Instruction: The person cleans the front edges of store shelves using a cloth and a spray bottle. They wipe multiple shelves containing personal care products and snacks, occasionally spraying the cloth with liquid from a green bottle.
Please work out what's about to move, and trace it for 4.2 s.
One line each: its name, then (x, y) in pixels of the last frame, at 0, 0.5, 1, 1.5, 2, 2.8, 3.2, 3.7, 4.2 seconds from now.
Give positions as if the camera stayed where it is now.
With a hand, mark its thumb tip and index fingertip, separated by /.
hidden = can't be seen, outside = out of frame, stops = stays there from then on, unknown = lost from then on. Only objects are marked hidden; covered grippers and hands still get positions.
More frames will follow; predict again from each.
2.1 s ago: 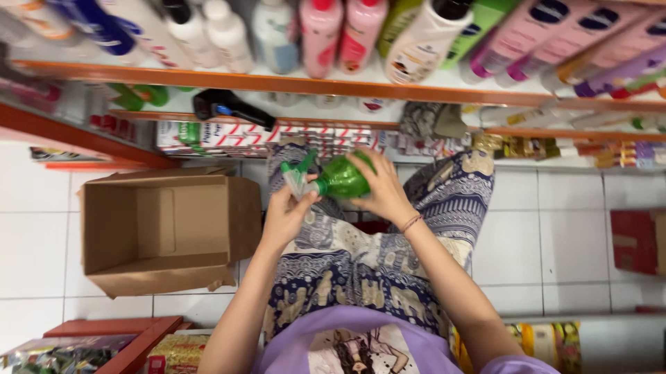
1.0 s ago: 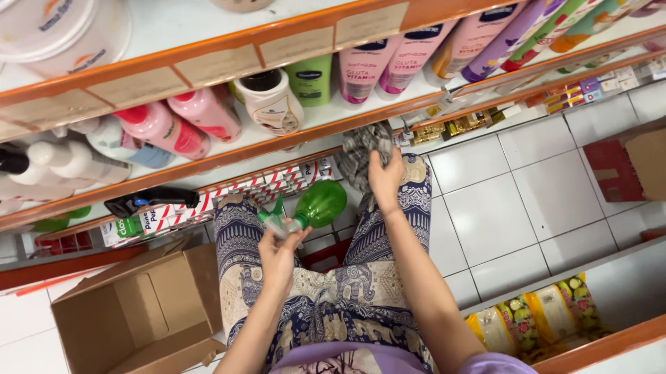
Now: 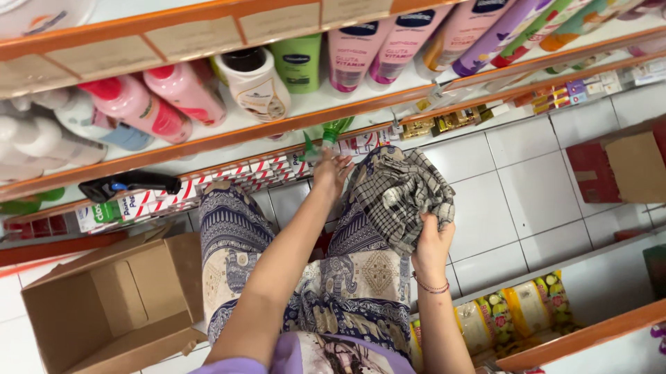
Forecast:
green spray bottle: (331, 135) (319, 160) stops
gray checkered cloth: (402, 197) (379, 200) (332, 209) (345, 280) (377, 291) (360, 353) stops
olive green cloth: hidden (414, 188) (409, 187) (404, 187) (400, 230) (326, 273) hidden hidden outside
left hand: (325, 148)/(336, 153) (347, 170)/(345, 161) (313, 232)/(304, 197) (331, 274)/(337, 240) (364, 286)/(373, 253) (318, 262)/(330, 193) unknown
right hand: (427, 214)/(426, 206) (393, 211)/(402, 193) (391, 203)/(370, 188) (445, 200)/(427, 169) (438, 231)/(430, 201) (404, 196)/(403, 189) (490, 22)/(471, 16) (563, 20)/(544, 15) (628, 24)/(610, 14)

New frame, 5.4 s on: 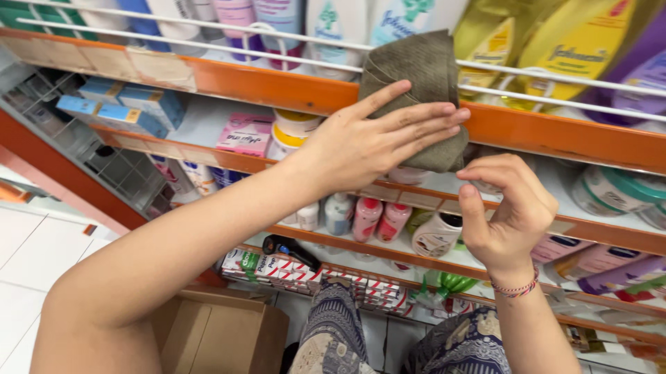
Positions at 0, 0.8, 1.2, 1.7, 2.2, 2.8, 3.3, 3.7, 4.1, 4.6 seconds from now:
olive green cloth: (414, 99) (153, 63) (72, 53) (6, 49) outside (163, 170) (162, 154) (188, 160) (119, 141) (243, 163)
left hand: (396, 152)/(461, 122) (200, 110)/(186, 57) (144, 82)/(65, 36) (49, 50)/outside (6, 51)/outside (189, 172)/(140, 157) (183, 158)/(143, 144) (210, 166)/(173, 144) (145, 144)/(106, 136) (272, 179)/(246, 151)
right hand: (464, 177)/(467, 175) (242, 152)/(218, 92) (233, 149)/(225, 82) (212, 150)/(215, 85) (205, 148)/(208, 87) (258, 210)/(237, 174) (275, 210)/(261, 169) (270, 209)/(259, 167) (269, 210)/(258, 167) (290, 226)/(264, 201)

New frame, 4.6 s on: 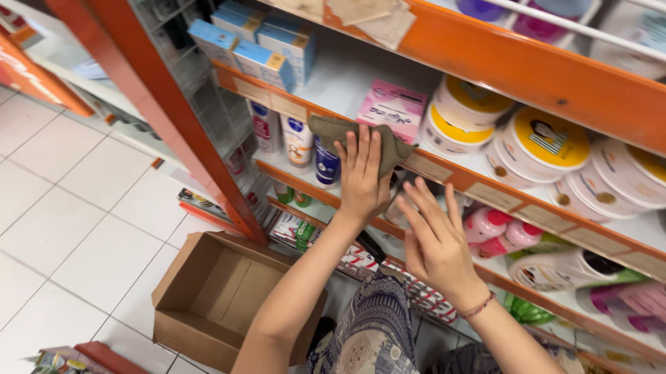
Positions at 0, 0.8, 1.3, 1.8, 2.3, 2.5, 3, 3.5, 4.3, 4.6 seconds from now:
olive green cloth: (362, 143) (515, 208) (625, 257) outside outside outside (571, 329) (556, 289) (634, 327) (616, 320)
left hand: (385, 166)/(373, 132) (513, 237)/(563, 221) (604, 292)/outside outside outside outside (538, 338)/(586, 343) (524, 304)/(560, 300) (603, 344)/(638, 344) (559, 322)/(592, 318)
right hand: (416, 229)/(401, 197) (601, 315)/(598, 298) outside outside outside outside outside outside outside outside

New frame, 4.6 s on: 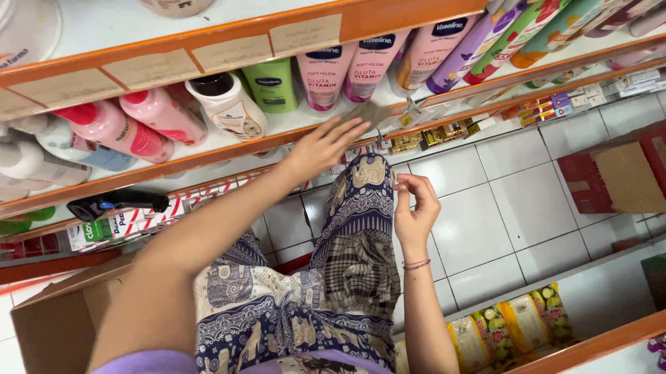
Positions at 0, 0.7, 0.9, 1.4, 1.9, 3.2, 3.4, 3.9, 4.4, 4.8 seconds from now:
olive green cloth: (364, 117) (397, 118) (345, 128) (202, 180) (37, 215) outside outside (46, 214) (172, 186) (236, 169)
left hand: (330, 155)/(349, 130) (371, 150)/(386, 122) (323, 164)/(337, 135) (206, 203)/(208, 174) (76, 219)/(8, 219) outside (53, 219)/outside (98, 221)/(36, 209) (197, 202)/(173, 179) (233, 188)/(240, 161)
right hand: (403, 185)/(399, 178) (394, 183)/(391, 178) (368, 179)/(365, 173) (281, 203)/(271, 197) (185, 236)/(173, 234) (121, 230)/(74, 203) (119, 227)/(72, 206) (179, 223)/(148, 211) (241, 198)/(225, 183) (277, 181)/(264, 165)

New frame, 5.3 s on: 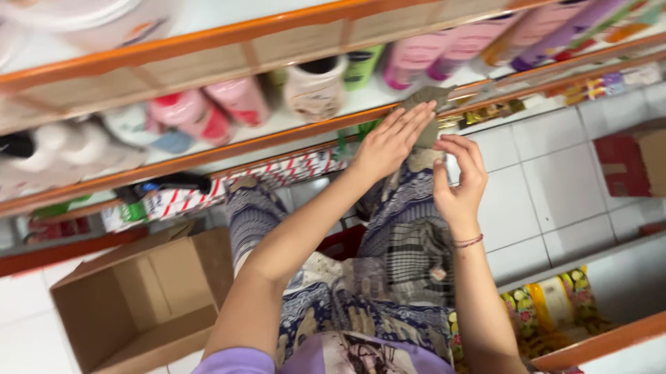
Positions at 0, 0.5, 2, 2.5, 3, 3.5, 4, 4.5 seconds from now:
gray checkered cloth: (419, 260) (419, 260) (377, 219) (353, 185) (393, 203) (380, 217) (351, 231) (352, 162)
olive green cloth: (425, 112) (483, 106) (455, 215) (431, 234) (433, 245) stops
left hand: (408, 137)/(430, 107) (466, 126)/(487, 101) (368, 222)/(371, 199) (359, 213)/(350, 171) (422, 243)/(416, 208) (419, 273)/(382, 212) (349, 256)/(345, 189) (349, 216)/(336, 170)
right hand: (440, 158)/(439, 142) (482, 180)/(485, 166) (455, 216)/(450, 204) (426, 236)/(442, 220) (406, 253)/(404, 215) (404, 278)/(349, 224) (377, 233)/(359, 213) (380, 190)/(416, 151)

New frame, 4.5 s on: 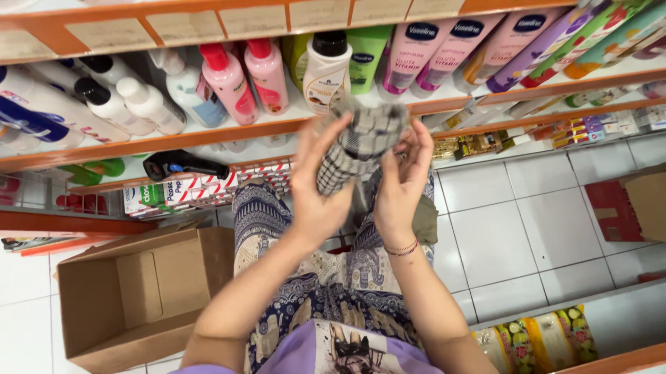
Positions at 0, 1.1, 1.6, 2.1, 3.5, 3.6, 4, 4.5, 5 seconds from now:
gray checkered cloth: (359, 143) (492, 27) (535, 20) (307, 46) outside outside outside (90, 171) (106, 155)
left hand: (354, 171)/(345, 124) (506, 51)/(551, 3) (547, 48)/(592, 3) (324, 62)/(347, 12) outside outside outside (124, 171)/(63, 160) (141, 161)/(94, 149)
right hand: (382, 160)/(414, 124) (482, 124)/(505, 108) (489, 126)/(509, 111) (408, 135)/(421, 118) (69, 126)/outside (73, 125)/outside (65, 127)/outside (163, 198)/(125, 181) (209, 185)/(180, 162)

